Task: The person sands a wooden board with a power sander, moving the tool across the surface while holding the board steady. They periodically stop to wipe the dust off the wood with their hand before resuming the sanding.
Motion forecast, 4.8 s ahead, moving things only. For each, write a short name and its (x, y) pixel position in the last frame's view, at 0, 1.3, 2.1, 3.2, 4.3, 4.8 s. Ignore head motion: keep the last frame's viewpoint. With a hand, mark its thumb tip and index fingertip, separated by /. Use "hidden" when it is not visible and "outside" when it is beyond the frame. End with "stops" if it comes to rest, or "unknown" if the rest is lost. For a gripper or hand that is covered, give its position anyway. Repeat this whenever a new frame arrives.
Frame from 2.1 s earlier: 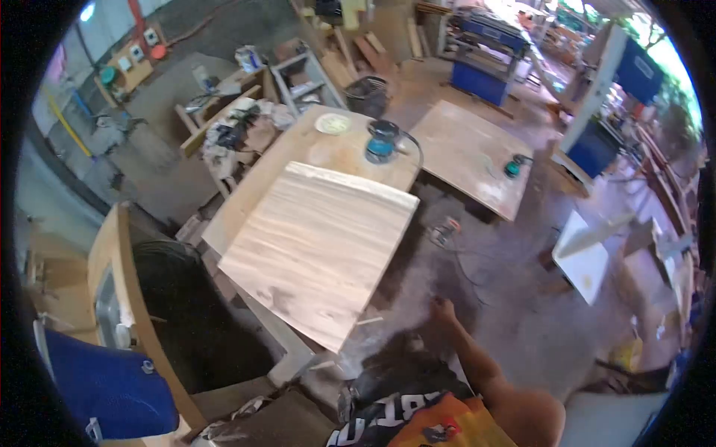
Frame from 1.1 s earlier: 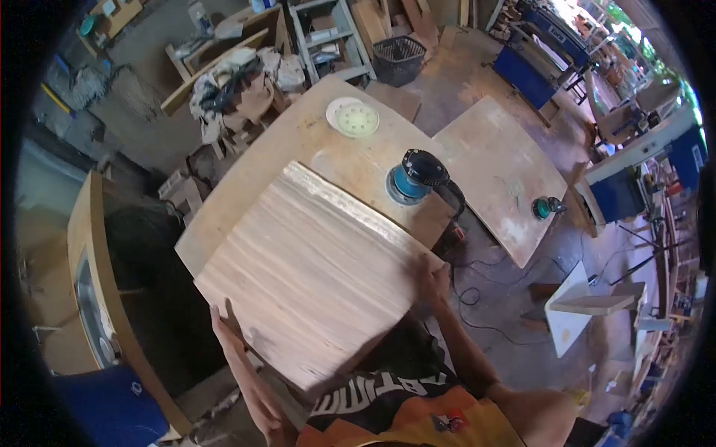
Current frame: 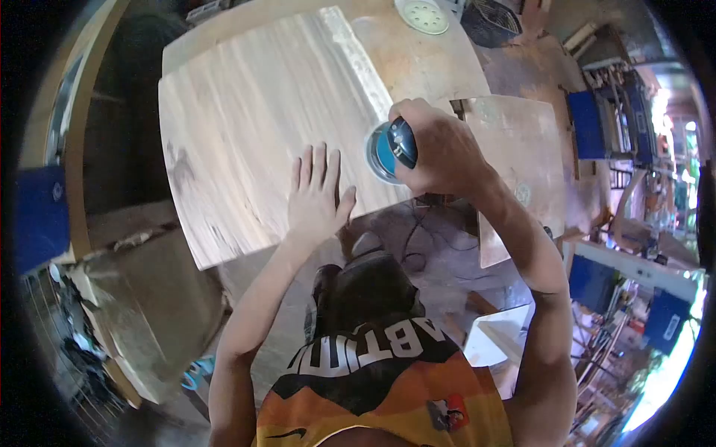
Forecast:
blue and black orbital sander: (394, 149) (389, 130) (330, 24) outside (345, 153) (307, 57)
left hand: (352, 189)/(334, 150) (336, 157)/(321, 127) (317, 58)/(289, 34) (314, 9)/outside (331, 163)/(322, 145) (317, 88)/(290, 49)
right hand: (400, 158)/(395, 119) (385, 140)/(384, 102) (320, 16)/outside outside (348, 193)/(357, 138) (291, 49)/(288, 22)

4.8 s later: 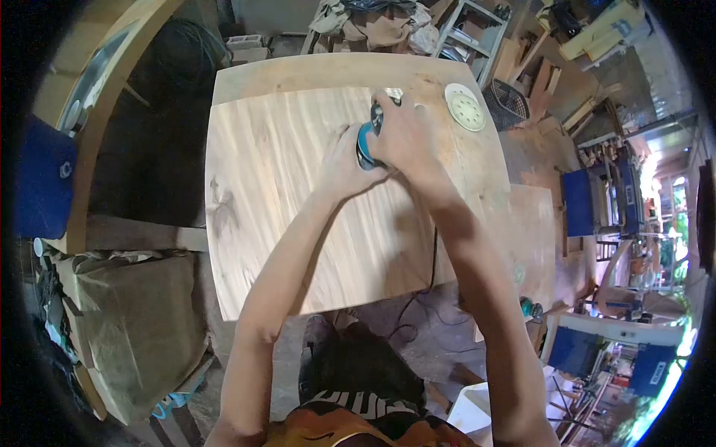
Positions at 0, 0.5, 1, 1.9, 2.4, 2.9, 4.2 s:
blue and black orbital sander: (375, 136) (348, 69) (327, 71) (360, 163) (438, 290) (424, 139) (376, 124)
left hand: (388, 173)/(367, 126) (305, 111)/(303, 90) (313, 137)/(313, 123) (393, 311)/(400, 285) (395, 220)/(398, 185) (383, 121)/(378, 92) (369, 247)/(375, 230)
right hand: (378, 130)/(379, 102) (342, 56)/(353, 30) (322, 62)/(327, 32) (351, 153)/(361, 122) (444, 293)/(442, 271) (431, 139)/(435, 113) (377, 121)/(377, 98)

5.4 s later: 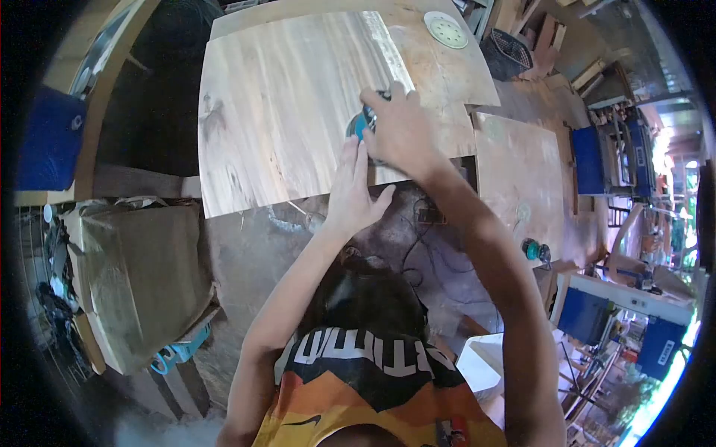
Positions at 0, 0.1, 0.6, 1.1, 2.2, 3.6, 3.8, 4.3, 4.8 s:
blue and black orbital sander: (367, 126) (373, 142) (375, 175) (427, 162) (452, 155) (441, 155) (443, 130) (439, 93) (427, 70)
left hand: (385, 182)/(360, 140) (395, 175)/(364, 133) (377, 193)/(347, 153) (416, 187)/(395, 157) (452, 175)/(427, 163) (368, 180)/(358, 153) (373, 164)/(356, 140) (411, 160)/(397, 132) (415, 138)/(396, 112)
right hand: (375, 128)/(367, 101) (368, 147)/(364, 117) (399, 209)/(405, 156) (418, 165)/(411, 149) (449, 154)/(437, 148) (445, 172)/(425, 145) (441, 150)/(426, 122) (434, 113)/(419, 86) (420, 89)/(411, 70)

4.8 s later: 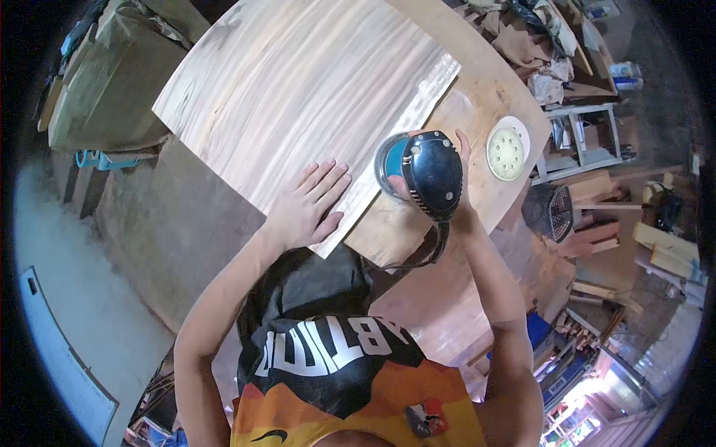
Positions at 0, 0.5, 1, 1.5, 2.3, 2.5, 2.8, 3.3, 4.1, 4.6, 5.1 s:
light wooden board: (308, 101) (308, 101) (308, 101) (308, 101) (308, 101) (308, 101) (308, 101) (308, 101) (309, 96) (312, 93) (321, 88)
blue and black orbital sander: (420, 171) (460, 104) (466, 69) (387, 188) (336, 193) (294, 208) (264, 182) (246, 171) (345, 65) (351, 65) outside
left hand: (337, 214)/(346, 176) (393, 166)/(395, 127) (415, 126)/(414, 90) (313, 206)/(322, 171) (242, 207)/(245, 177) (275, 235)/(259, 189) (282, 204)/(265, 157) (256, 179)/(261, 142) (170, 84)/(168, 90) (232, 26)/(234, 25) (227, 50)/(230, 27)
right hand: (391, 180)/(404, 154) (433, 107)/(450, 86) (441, 67)/(460, 57) (368, 194)/(378, 158) (315, 205)/(322, 168) (276, 209)/(286, 171) (287, 198)/(297, 158) (225, 170)/(232, 148) (333, 82)/(365, 42) (356, 67)/(384, 37) outside

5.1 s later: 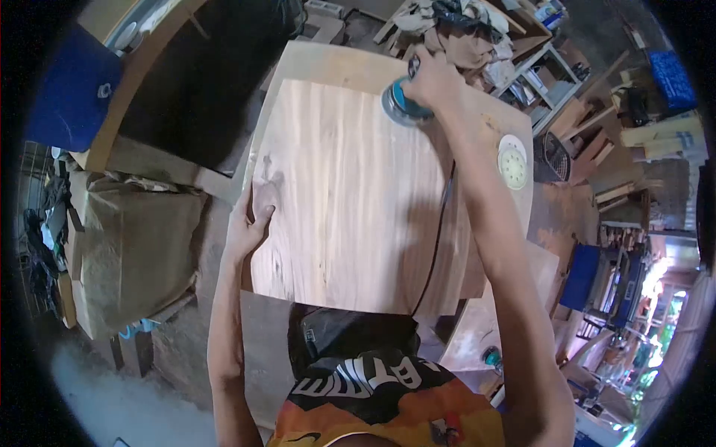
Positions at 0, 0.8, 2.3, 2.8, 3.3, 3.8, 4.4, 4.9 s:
blue and black orbital sander: (409, 95) (355, 284) (382, 138) (307, 304) (334, 137) (339, 85) (288, 276) (279, 281)
left hand: (271, 207)/(253, 179) (314, 276)/(314, 248) (390, 172)/(383, 129) (319, 310)/(311, 274) (353, 171)/(337, 128) (351, 116)/(345, 82) (307, 286)/(283, 253) (287, 305)/(270, 273)
right hand: (413, 84)/(416, 53) (360, 283)/(371, 261) (366, 132)/(383, 96) (299, 309)/(300, 297) (327, 127)/(339, 97) (330, 68)/(336, 31) (282, 283)/(280, 260) (269, 273)/(275, 253)

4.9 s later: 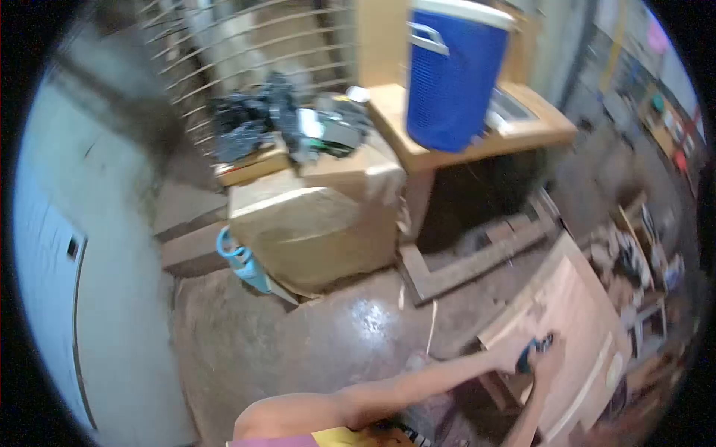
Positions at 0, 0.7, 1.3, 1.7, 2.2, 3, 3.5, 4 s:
blue and black orbital sander: (534, 353) (578, 259) (563, 277) (525, 327) (535, 309) (567, 254) (525, 318) (510, 324)
left hand: (520, 371)/(530, 347) (581, 279)/(579, 263) (562, 298)/(562, 275) (516, 358)/(527, 320) (529, 336)/(533, 302) (490, 344)/(500, 325) (481, 344)/(485, 340) (467, 346)/(480, 341)
right hand: (534, 346)/(549, 336) (579, 256)/(587, 242) (566, 271)/(574, 258) (524, 328)/(539, 314) (535, 310)/(548, 296) (574, 241)/(581, 231) (529, 317)/(546, 301) (513, 325)/(530, 309)

